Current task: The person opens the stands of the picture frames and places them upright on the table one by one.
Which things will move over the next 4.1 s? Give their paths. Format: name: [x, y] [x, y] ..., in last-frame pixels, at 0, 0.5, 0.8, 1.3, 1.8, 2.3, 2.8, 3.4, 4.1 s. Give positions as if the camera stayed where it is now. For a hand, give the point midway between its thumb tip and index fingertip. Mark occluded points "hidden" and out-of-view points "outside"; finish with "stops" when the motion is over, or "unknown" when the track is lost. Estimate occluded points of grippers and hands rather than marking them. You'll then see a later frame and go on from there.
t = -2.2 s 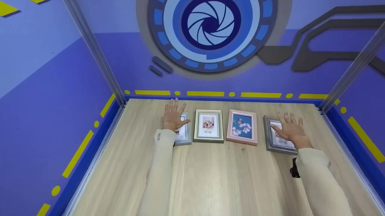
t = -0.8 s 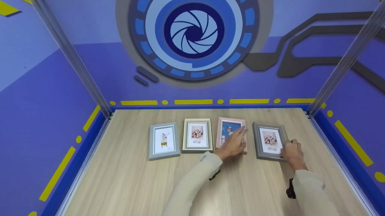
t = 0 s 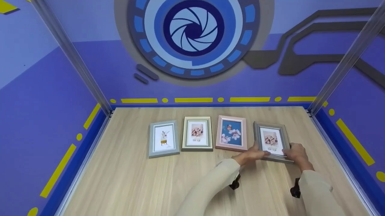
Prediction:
dark silver picture frame: [271, 141] [273, 145] [272, 148] [274, 145] [264, 136] [245, 131] [229, 131] [221, 135] [219, 133]
left hand: [264, 148] [263, 146] [261, 145] [264, 145] [254, 142] [231, 136] [216, 137] [209, 141] [214, 136]
right hand: [287, 151] [290, 154] [292, 158] [293, 153] [283, 144] [263, 138] [247, 134] [237, 139] [231, 142]

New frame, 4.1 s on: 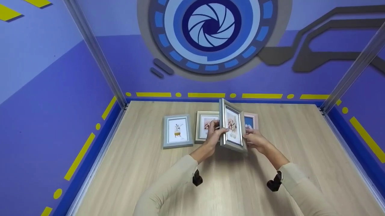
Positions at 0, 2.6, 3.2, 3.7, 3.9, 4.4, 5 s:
dark silver picture frame: [233, 126] [248, 125] [250, 122] [260, 122] [265, 120] [280, 117] [287, 124]
left hand: [228, 128] [232, 129] [240, 131] [244, 130] [248, 127] [262, 126] [272, 133]
right hand: [244, 136] [252, 138] [264, 130] [275, 130] [280, 129] [297, 128] [304, 133]

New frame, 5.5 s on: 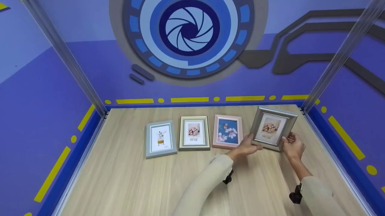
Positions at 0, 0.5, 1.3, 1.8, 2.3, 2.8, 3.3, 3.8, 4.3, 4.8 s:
pink picture frame: [228, 131] [228, 131] [219, 141] [218, 138] [219, 138] [219, 143] [220, 143] [220, 143] [213, 144] [207, 143]
left hand: [259, 141] [256, 142] [220, 138] [222, 141] [222, 142] [218, 143] [220, 146] [219, 143] [214, 142] [218, 136]
right hand: [288, 137] [286, 144] [263, 156] [242, 149] [246, 147] [249, 147] [248, 147] [246, 146] [240, 142] [232, 145]

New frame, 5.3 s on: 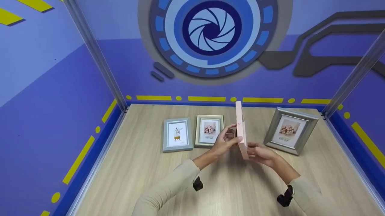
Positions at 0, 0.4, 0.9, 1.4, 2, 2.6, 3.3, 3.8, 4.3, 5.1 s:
pink picture frame: [242, 130] [244, 130] [245, 132] [248, 132] [244, 131] [247, 128] [248, 122] [252, 124] [249, 123] [248, 124]
left hand: [240, 133] [240, 134] [235, 135] [229, 133] [235, 135] [235, 137] [231, 132] [236, 134] [235, 135] [224, 133]
right hand: [245, 149] [244, 149] [246, 151] [248, 153] [250, 150] [256, 144] [262, 136] [264, 137] [261, 136] [243, 150]

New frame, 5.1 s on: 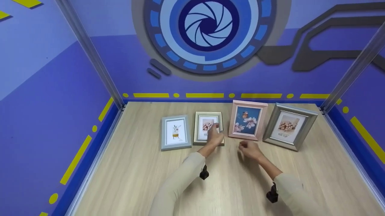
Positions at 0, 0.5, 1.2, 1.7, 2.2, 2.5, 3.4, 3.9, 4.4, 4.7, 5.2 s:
gold picture frame: [209, 128] [208, 128] [211, 130] [210, 130] [212, 132] [216, 131] [224, 130] [223, 130] [218, 129] [214, 127] [209, 121]
left hand: [222, 130] [202, 132] [201, 134] [198, 132] [207, 136] [216, 136] [213, 137] [211, 138] [210, 138] [204, 139] [196, 133]
right hand: [242, 147] [226, 147] [228, 144] [229, 144] [223, 149] [221, 149] [225, 151] [224, 150] [228, 144] [229, 139] [226, 132]

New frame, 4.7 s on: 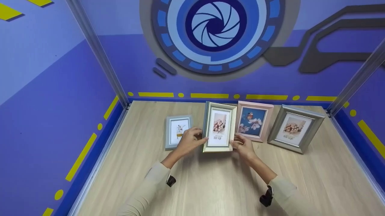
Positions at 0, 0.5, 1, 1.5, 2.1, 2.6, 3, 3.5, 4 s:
gold picture frame: [219, 127] [214, 121] stops
light blue picture frame: [179, 132] [179, 132] [179, 132] [179, 132] [179, 132] [180, 132] [180, 138] [181, 146] [187, 144]
left hand: [208, 139] [200, 133] [201, 127] [202, 128] [176, 135] [171, 143] [171, 148] [174, 157] [183, 152]
right hand: [233, 140] [231, 132] [230, 129] [230, 131] [219, 146] [197, 147] [198, 147] [199, 153] [201, 151]

